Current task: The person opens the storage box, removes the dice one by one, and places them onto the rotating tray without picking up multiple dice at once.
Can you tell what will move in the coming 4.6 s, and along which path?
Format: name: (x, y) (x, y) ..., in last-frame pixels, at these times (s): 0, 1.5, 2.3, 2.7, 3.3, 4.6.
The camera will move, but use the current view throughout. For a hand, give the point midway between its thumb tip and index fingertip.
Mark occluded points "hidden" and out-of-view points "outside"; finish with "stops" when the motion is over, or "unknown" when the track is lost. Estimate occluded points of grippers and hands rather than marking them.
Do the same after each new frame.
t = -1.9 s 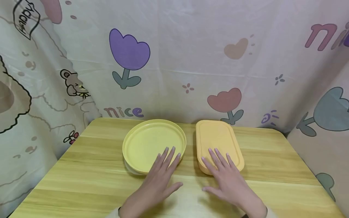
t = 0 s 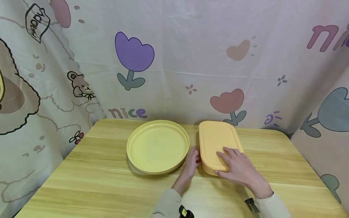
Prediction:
orange box lid: (220, 145) (227, 132) (256, 132) (265, 140) (261, 149) (258, 149)
left hand: (193, 149) (201, 154) (201, 154) (201, 154) (201, 154) (190, 160)
right hand: (214, 164) (231, 151) (270, 148) (277, 153) (276, 165) (265, 154)

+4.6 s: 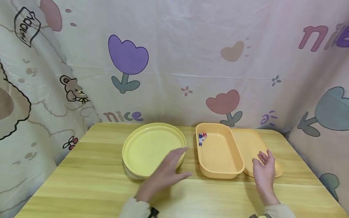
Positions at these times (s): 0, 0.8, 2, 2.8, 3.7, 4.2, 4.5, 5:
red die: (204, 134) (204, 134) (204, 134) (204, 134) (204, 135) (206, 131) (206, 126) (199, 122)
left hand: (186, 163) (157, 178) stops
right hand: (262, 155) (249, 154) (214, 123) (205, 132) (201, 137) (204, 134) (204, 128) (197, 124)

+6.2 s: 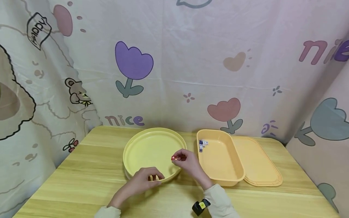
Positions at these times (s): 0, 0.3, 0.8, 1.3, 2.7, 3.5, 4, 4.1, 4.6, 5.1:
red die: (173, 158) (173, 158) (170, 173) stops
right hand: (170, 161) (170, 161) (171, 158) (170, 158) (199, 130) (206, 143) (204, 145) (204, 145) (205, 145) (205, 143)

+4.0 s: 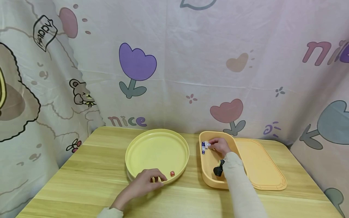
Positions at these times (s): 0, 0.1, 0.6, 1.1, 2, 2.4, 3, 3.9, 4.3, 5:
white die: (209, 144) (209, 144) (210, 143) (210, 142) (196, 142) (190, 153) (181, 159) (177, 167) (176, 170) (176, 170)
right hand: (207, 146) (207, 146) (207, 146) (208, 144) (193, 144) (185, 155) (176, 161) stops

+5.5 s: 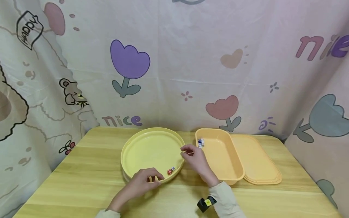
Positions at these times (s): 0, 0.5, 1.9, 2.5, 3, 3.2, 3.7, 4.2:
right hand: (178, 153) (187, 142) (203, 144) (202, 147) (200, 148) (200, 148) (201, 147) (205, 142)

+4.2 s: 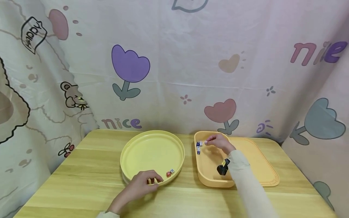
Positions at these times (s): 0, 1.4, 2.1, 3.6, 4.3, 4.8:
white die: (206, 143) (171, 153) (169, 154) (169, 165) stops
right hand: (203, 144) (167, 155) (165, 157) (166, 150) (193, 134) (196, 145)

